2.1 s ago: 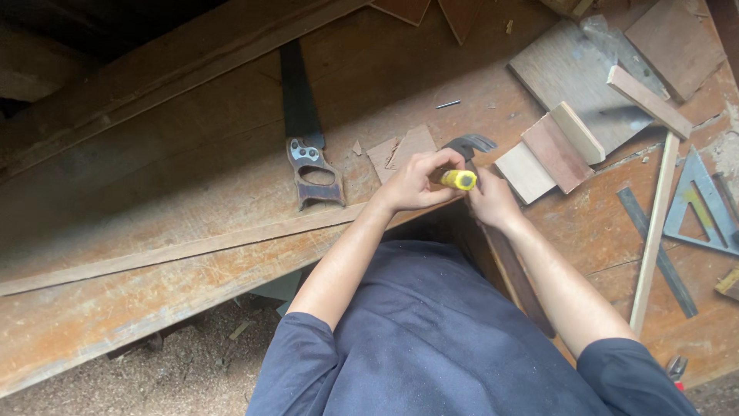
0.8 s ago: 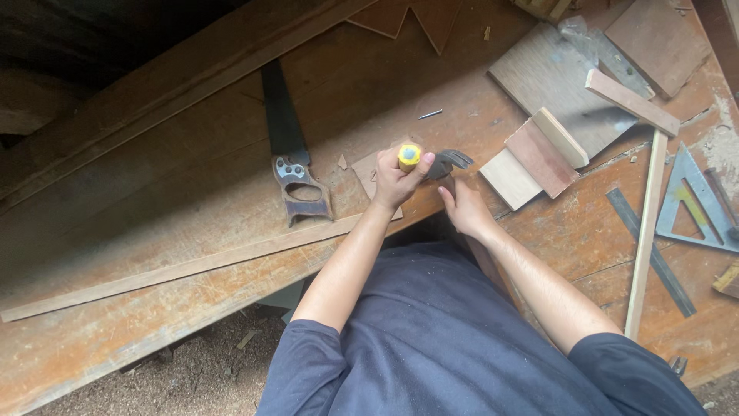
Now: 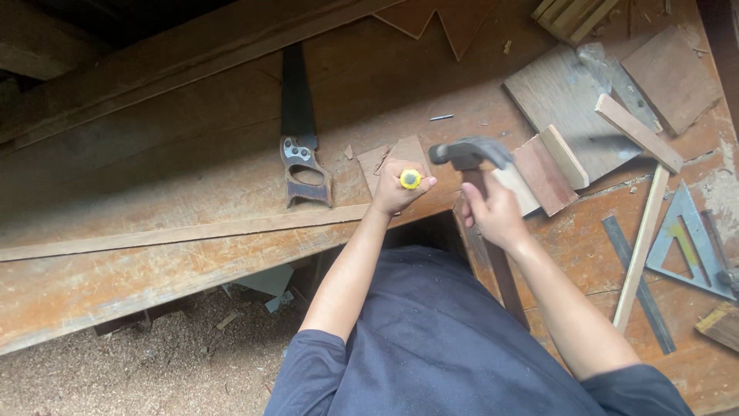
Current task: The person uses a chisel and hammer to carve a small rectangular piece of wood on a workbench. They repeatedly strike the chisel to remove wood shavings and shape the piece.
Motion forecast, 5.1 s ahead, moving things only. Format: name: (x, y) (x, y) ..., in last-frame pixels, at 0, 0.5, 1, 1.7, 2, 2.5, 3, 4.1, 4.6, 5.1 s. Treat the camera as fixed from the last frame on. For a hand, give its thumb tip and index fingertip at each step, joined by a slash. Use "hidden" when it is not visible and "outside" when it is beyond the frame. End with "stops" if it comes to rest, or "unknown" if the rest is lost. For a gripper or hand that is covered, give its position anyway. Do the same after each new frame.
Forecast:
yellow-handled chisel: (409, 180) (409, 184) (409, 180) (403, 177) (402, 174) (405, 174) (400, 164) (422, 192) (414, 184) (407, 184)
claw hammer: (482, 210) (466, 217) (489, 265) (441, 244) (442, 252) (459, 200) (513, 185) (437, 208) (468, 241) (446, 232)
left hand: (434, 181)/(425, 187) (427, 189)/(425, 182) (427, 183)/(417, 185) (418, 185)/(413, 178) (415, 182)/(412, 176) (422, 178)/(413, 174) (423, 158)/(418, 165) (432, 195)/(429, 181) (425, 194)/(422, 184) (421, 187)/(418, 182)
right hand: (465, 187)/(464, 184) (449, 215)/(451, 188) (470, 266)/(471, 250) (428, 238)/(431, 221) (416, 240)/(417, 235) (446, 207)/(450, 192) (489, 193)/(483, 180) (431, 220)/(433, 203) (445, 241)/(443, 224) (438, 240)/(434, 215)

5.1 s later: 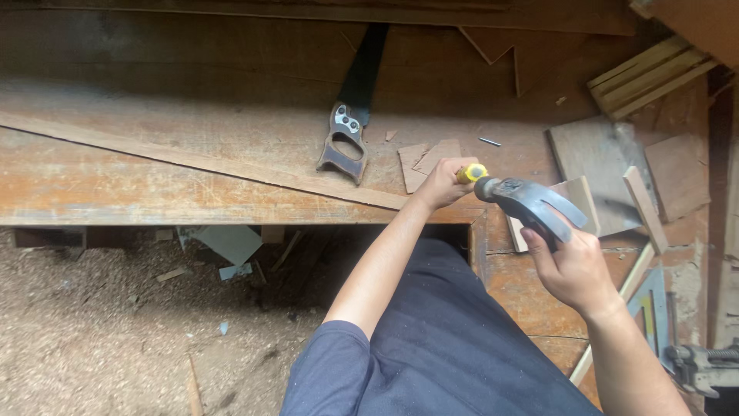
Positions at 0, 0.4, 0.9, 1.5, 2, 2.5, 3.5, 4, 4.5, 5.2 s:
yellow-handled chisel: (468, 174) (421, 156) (420, 166) (462, 161) (470, 162) (477, 150) (461, 156) (466, 158) (457, 156) (443, 170)
claw hammer: (537, 222) (591, 198) (586, 155) (576, 138) (565, 109) (556, 119) (533, 135) (573, 127) (549, 125) (509, 159)
left hand: (482, 181)/(480, 176) (450, 148)/(444, 160) (446, 151)/(442, 163) (482, 159)/(476, 157) (493, 159)/(484, 159) (499, 149)/(486, 132) (477, 154)/(472, 142) (484, 147)/(473, 149) (472, 149)/(467, 148) (459, 151)/(449, 162)
right hand: (524, 229)/(528, 203) (567, 205)/(568, 188) (561, 172)/(562, 163) (553, 160)/(549, 151) (545, 130)/(532, 119) (542, 137)/(536, 137) (534, 151)/(533, 138) (559, 149)/(555, 136) (536, 144)/(536, 132) (469, 151)/(471, 149)

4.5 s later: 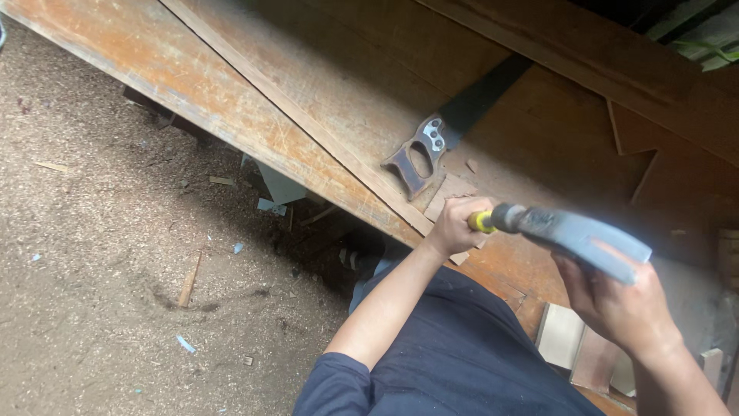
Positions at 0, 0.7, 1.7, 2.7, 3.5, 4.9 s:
yellow-handled chisel: (478, 221) (455, 226) (456, 235) (465, 237) (465, 236) (508, 229)
claw hammer: (574, 248) (529, 255) (527, 268) (538, 234) stops
long thin wood strip: (306, 121) (306, 121) (306, 121) (306, 121) (325, 125) (428, 57)
left hand: (496, 223)/(491, 219) (481, 218)/(465, 222) (483, 219)/(464, 227) (479, 227)/(475, 206) (424, 235)/(433, 223) (476, 169)/(503, 160)
right hand: (555, 257)/(563, 246) (499, 222)/(504, 221) (492, 242)/(499, 231) (465, 250)/(476, 212) (460, 240)/(459, 217) (497, 236)/(512, 212)

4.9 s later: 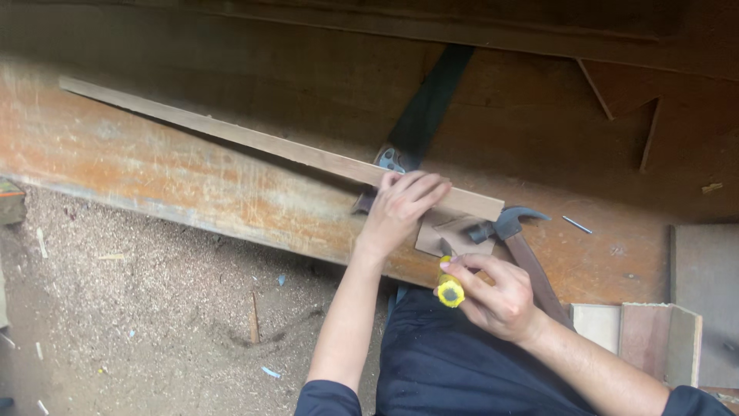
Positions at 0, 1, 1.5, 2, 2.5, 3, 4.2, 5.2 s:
yellow-handled chisel: (449, 280) (443, 274) (439, 273) (437, 276) (421, 279) (365, 268) (345, 257) (339, 250)
claw hammer: (525, 260) (525, 260) (525, 260) (525, 260) (525, 260) (517, 248) (475, 208) (439, 229)
long thin wood strip: (289, 150) (346, 77) stops
hand saw: (411, 136) (404, 141) (422, 145) (397, 100) (340, 127) stops
small notched plywood piece: (453, 233) (453, 233) (453, 233) (453, 233) (423, 220) (420, 208) stops
left hand: (420, 200)/(445, 183) (411, 226)/(373, 181) (402, 227)/(385, 179) (352, 150)/(347, 142) (436, 279)/(431, 247) (379, 257)/(372, 258) (347, 245)/(352, 251) (355, 233)/(356, 243)
right hand: (444, 286)/(446, 264) (443, 280)/(437, 261) (438, 282)/(434, 259) (433, 286)/(432, 262) (430, 294)/(429, 259) (492, 254)/(510, 228) (462, 228)/(465, 193) (430, 247)/(428, 229)

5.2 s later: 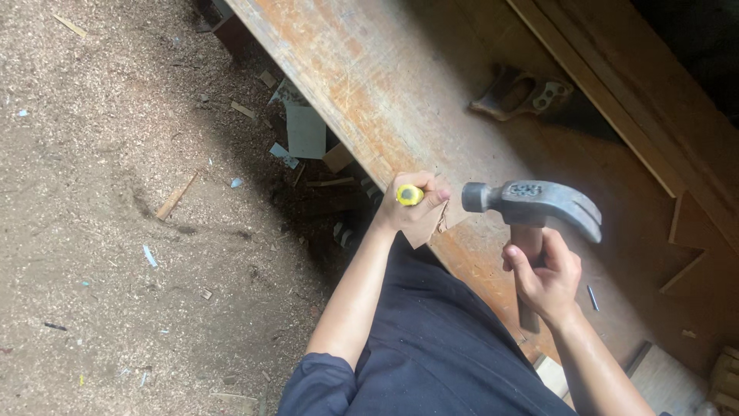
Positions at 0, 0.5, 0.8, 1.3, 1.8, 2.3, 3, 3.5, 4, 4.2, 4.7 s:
yellow-handled chisel: (410, 195) (434, 190) (432, 194) (442, 190) (432, 196) (438, 190) (441, 189) (439, 193) (437, 198) (437, 196) (437, 192)
claw hammer: (528, 237) (564, 255) (510, 213) (610, 258) (506, 219) (558, 228) (611, 270) (473, 214) (538, 243) (500, 219) (627, 271)
left hand: (447, 192)/(427, 201) (453, 187)/(446, 196) (456, 191)/(457, 187) (464, 189)/(446, 200) (459, 196)/(462, 183) (459, 189)/(450, 194) (461, 189)/(445, 199) (464, 194)/(469, 179) (460, 197)/(449, 196) (452, 197)/(459, 182) (459, 185)/(440, 199)
right hand: (508, 245)/(520, 231) (531, 251)/(538, 230) (496, 236)/(510, 204) (552, 267)/(593, 231) (489, 237)/(502, 208) (510, 240)/(521, 209) (555, 266)/(582, 240) (466, 238)/(471, 204) (492, 243)/(502, 214) (482, 241)/(490, 208) (577, 286)/(651, 254)

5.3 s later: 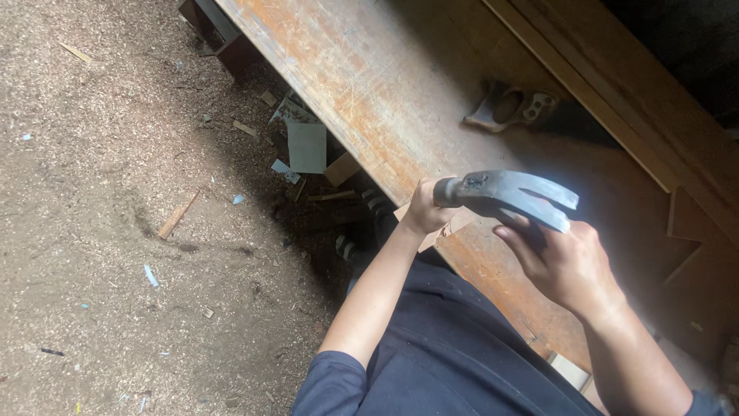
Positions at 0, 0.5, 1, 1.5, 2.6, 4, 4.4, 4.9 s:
yellow-handled chisel: (446, 211) (449, 224) (445, 226) hidden (450, 213) (429, 183) (369, 195) (345, 182)
claw hammer: (517, 214) (571, 290) (529, 253) (532, 249) (520, 254) (492, 282) stops
left hand: (465, 199)/(464, 193) (474, 213)/(455, 223) (471, 223)/(466, 215) (477, 211)/(458, 218) (481, 214)/(459, 220) (451, 178)/(442, 188) (347, 169)/(350, 184) (341, 162)/(339, 179)
right hand: (498, 233)/(510, 209) (536, 295)/(543, 277) (531, 256)/(522, 235) (540, 268)/(525, 233) (500, 267)/(497, 240) (474, 270)/(473, 264) stops

